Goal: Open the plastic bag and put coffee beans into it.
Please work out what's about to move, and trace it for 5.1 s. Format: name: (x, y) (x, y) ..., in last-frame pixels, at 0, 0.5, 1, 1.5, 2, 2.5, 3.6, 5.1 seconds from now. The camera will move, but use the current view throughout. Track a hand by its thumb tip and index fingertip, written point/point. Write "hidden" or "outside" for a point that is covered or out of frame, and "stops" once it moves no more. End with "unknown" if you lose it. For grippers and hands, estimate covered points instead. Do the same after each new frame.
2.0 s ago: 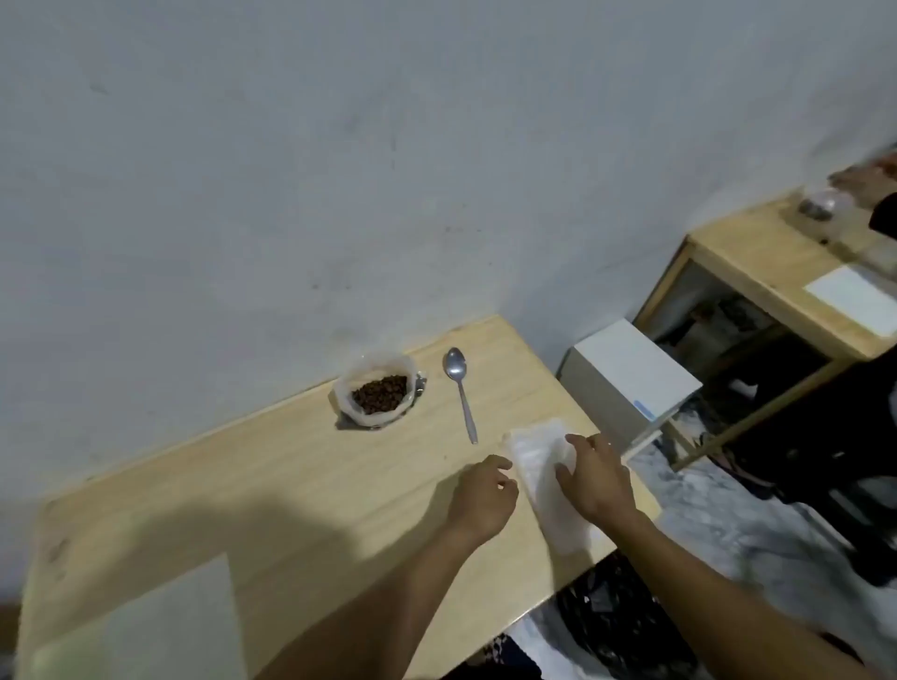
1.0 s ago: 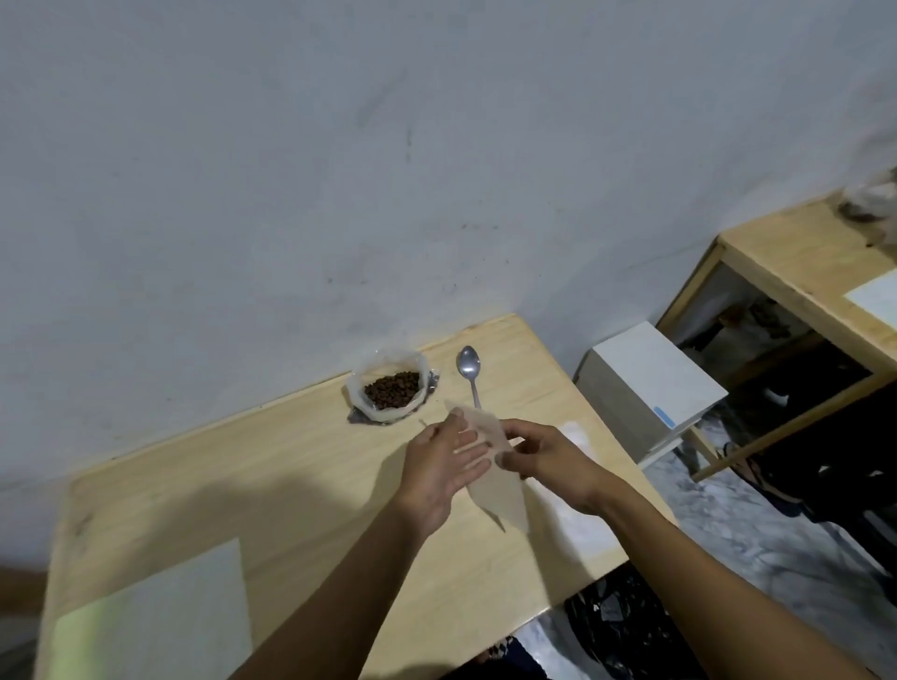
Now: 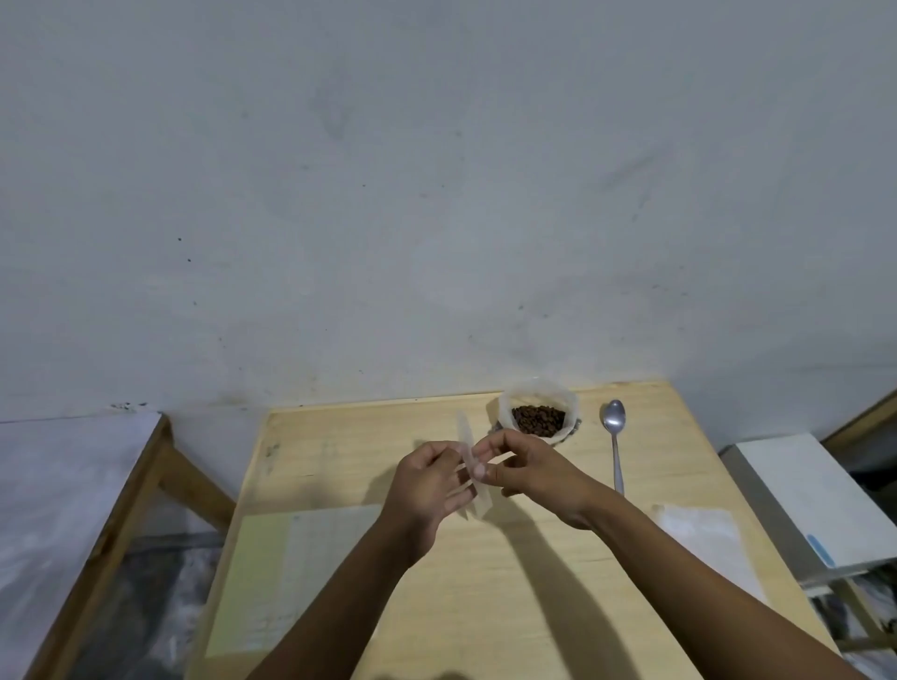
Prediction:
clear plastic zip bag: (474, 468) (454, 466) (453, 487) (456, 465) (466, 462) (471, 448) (475, 446) (494, 442)
metal spoon: (615, 440) (615, 440) (615, 440) (615, 440) (615, 440) (615, 440) (620, 415) (574, 417)
left hand: (459, 449)/(468, 452) (455, 452)/(455, 465) (447, 477)/(455, 485) (451, 475)/(424, 431) (485, 491)/(447, 429) (476, 476)/(449, 432) (477, 468)/(457, 422) (489, 462)/(473, 424)
right hand: (473, 469)/(473, 456) (463, 467)/(467, 475) (469, 472)/(474, 483) (487, 439)/(489, 453) (496, 436)/(500, 442) (547, 431)/(546, 444) (633, 436)/(629, 431) (608, 415)/(597, 408)

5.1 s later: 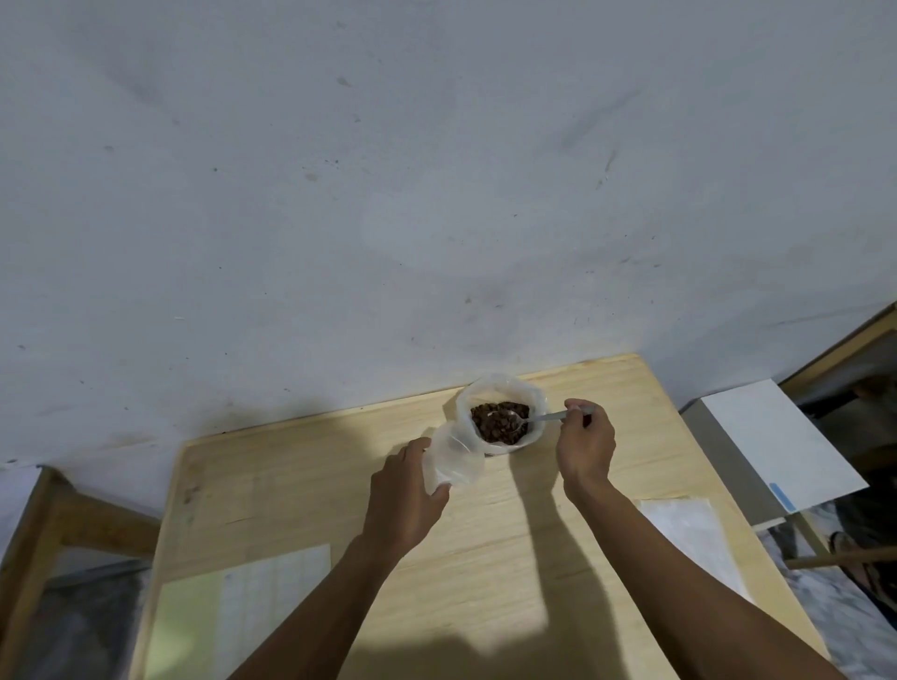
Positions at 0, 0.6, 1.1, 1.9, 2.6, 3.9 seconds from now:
clear plastic zip bag: (451, 458) (440, 446) (434, 445) (469, 445) (448, 440) (403, 456)
metal spoon: (540, 418) (499, 414) (516, 391) (537, 434) (514, 423) (502, 506)
left hand: (448, 483)/(426, 438) (440, 477)/(412, 422) (430, 484)/(402, 434) (460, 464)/(446, 419) (443, 463)/(422, 413) (414, 480)/(377, 433)
right hand: (577, 412)/(564, 404) (547, 389)/(531, 384) (563, 375)/(548, 372) (569, 433)/(556, 426) (561, 416)/(546, 410) (537, 479)/(548, 478)

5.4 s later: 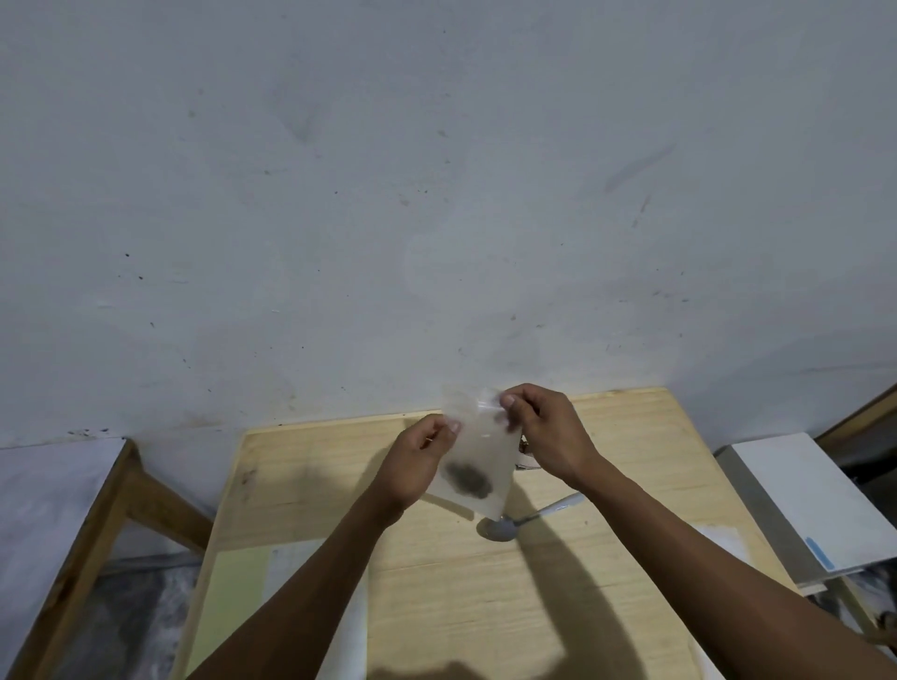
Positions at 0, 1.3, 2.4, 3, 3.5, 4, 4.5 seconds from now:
clear plastic zip bag: (475, 456) (465, 457) (457, 472) (449, 478) (435, 550) (429, 636) (426, 652)
left hand: (453, 421)/(465, 431) (453, 424)/(452, 425) (443, 424)/(441, 427) (407, 411)/(412, 417) (423, 544)/(412, 509) (438, 638)/(408, 580) (427, 628)/(388, 594)
right hand: (510, 397)/(499, 411) (473, 420)/(476, 422) (475, 419)/(473, 425) (473, 428)/(474, 413) (482, 527)/(471, 533) (476, 618)/(473, 570) (476, 618)/(479, 605)

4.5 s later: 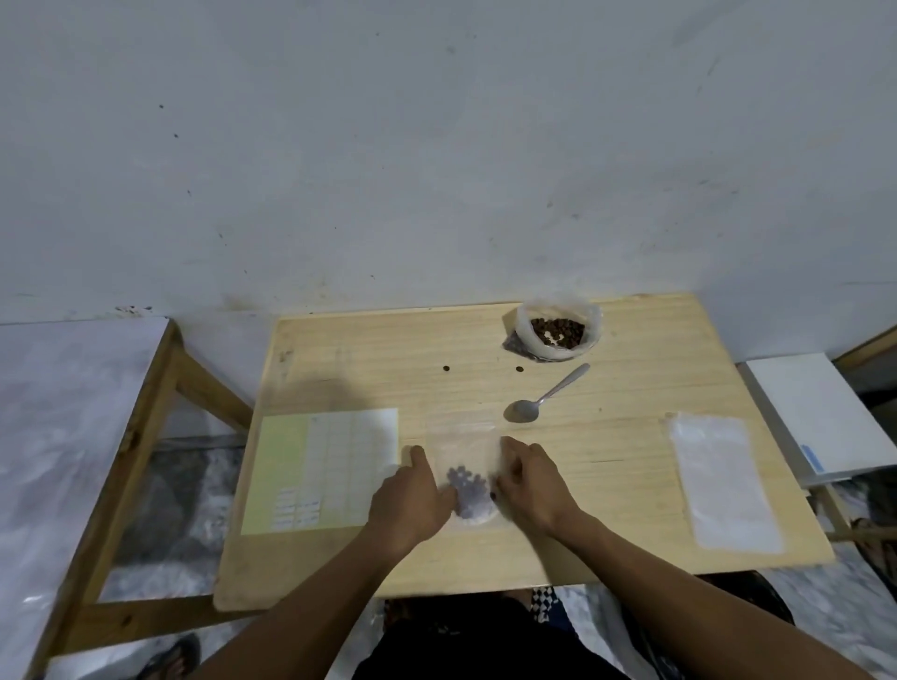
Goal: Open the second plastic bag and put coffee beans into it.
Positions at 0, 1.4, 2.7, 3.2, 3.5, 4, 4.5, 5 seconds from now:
clear plastic zip bag: (465, 470) (484, 469) stops
clear plastic zip bag: (725, 482) (726, 447) (628, 351) (617, 329) (620, 345) (599, 328) (542, 338) (515, 343)
left hand: (454, 480)/(418, 454) (677, 424)/(676, 426) (590, 337)/(592, 348) (592, 343)/(562, 319) (592, 341)/(586, 331) (601, 367)/(545, 327) (535, 369)/(495, 323) (513, 373)/(468, 337)
right hand: (496, 476)/(500, 467) (736, 441)/(712, 420) (618, 338)/(625, 363) (622, 318)/(611, 325) (626, 325)/(616, 335) (600, 325)/(593, 335) (579, 371)/(566, 371) (577, 393)/(572, 396)

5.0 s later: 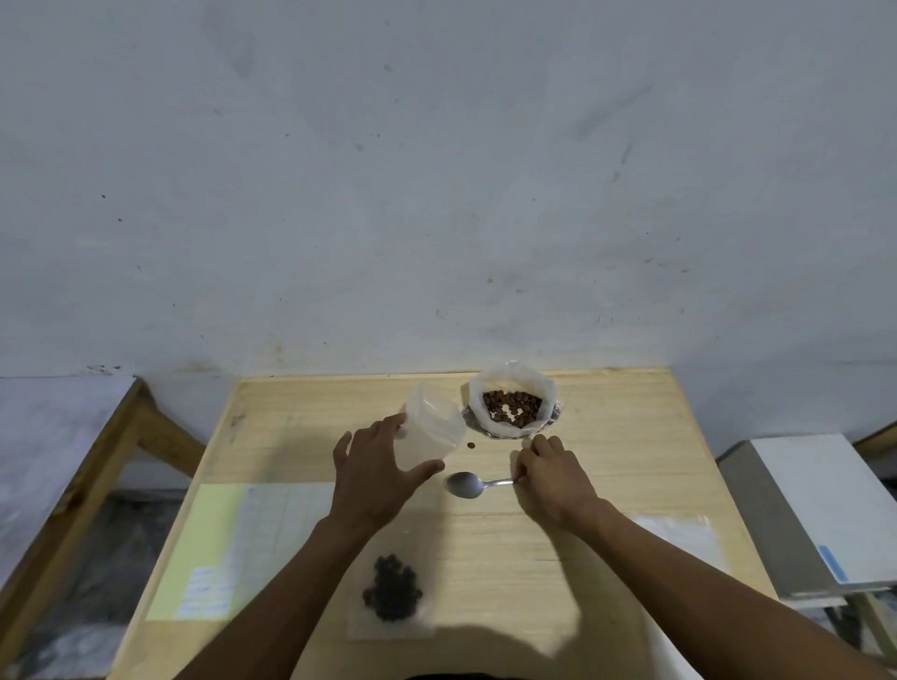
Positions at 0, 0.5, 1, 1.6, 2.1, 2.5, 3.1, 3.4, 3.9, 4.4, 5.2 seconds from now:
clear plastic zip bag: (428, 428) (429, 436) (428, 434) (489, 433) (498, 428) (475, 425) (471, 414) (466, 415) (500, 429) (493, 424) (462, 416)
metal spoon: (491, 484) (490, 487) (528, 391) (538, 381) (541, 402) (561, 379) (528, 384) (539, 375) (553, 402) (568, 402) (527, 403)
left hand: (440, 456)/(400, 413) (441, 463)/(403, 419) (439, 460)/(402, 418) (497, 469)/(476, 411) (506, 467)/(490, 403) (483, 457)/(460, 402) (475, 448)/(450, 394) (476, 452)/(448, 398) (505, 462)/(489, 404) (499, 456)/(482, 399) (467, 452)/(446, 397)
right hand: (525, 477)/(521, 479) (515, 485)/(509, 484) (564, 400)/(558, 386) (562, 388)/(551, 377) (559, 410)/(547, 401) (599, 384)/(586, 374) (562, 380)/(546, 376) (578, 374)/(563, 368) (579, 414)/(564, 405) (592, 408)/(578, 401) (569, 407)/(551, 400)

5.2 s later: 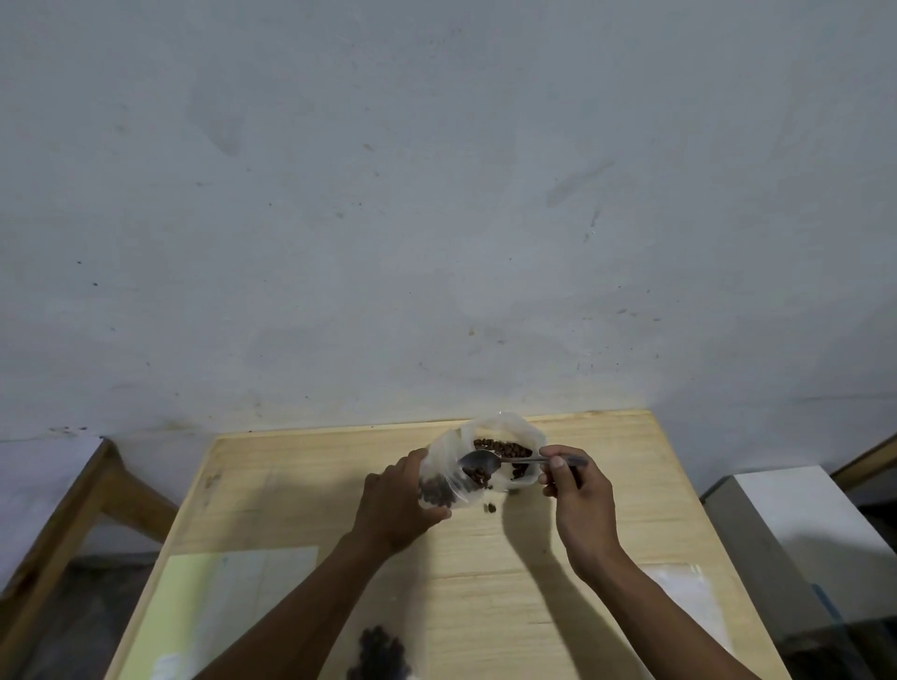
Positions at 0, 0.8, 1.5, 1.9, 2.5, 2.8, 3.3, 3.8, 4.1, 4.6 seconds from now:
clear plastic zip bag: (450, 471) (414, 465) (431, 467) (464, 474) (467, 496) (458, 510) (455, 537) (444, 539) (431, 552) (423, 542)
metal spoon: (516, 460) (516, 515) (515, 546) (509, 553) stops
left hand: (456, 510)/(432, 451) (435, 498)/(390, 452) (457, 504)/(402, 449) (470, 479)/(431, 439) (444, 457)/(439, 462) (448, 478)/(445, 483) (428, 490)/(426, 497) (411, 506)/(414, 512) (397, 509)/(399, 515) (386, 512)/(387, 519)
right hand: (557, 460)/(539, 454) (564, 505)/(549, 501) (550, 511)/(557, 501) (493, 445)/(480, 467) (481, 456)/(487, 461) (469, 478)/(470, 469) (454, 496)/(460, 497) (445, 506)/(468, 512) (441, 513)/(458, 521) (447, 512)/(463, 519)

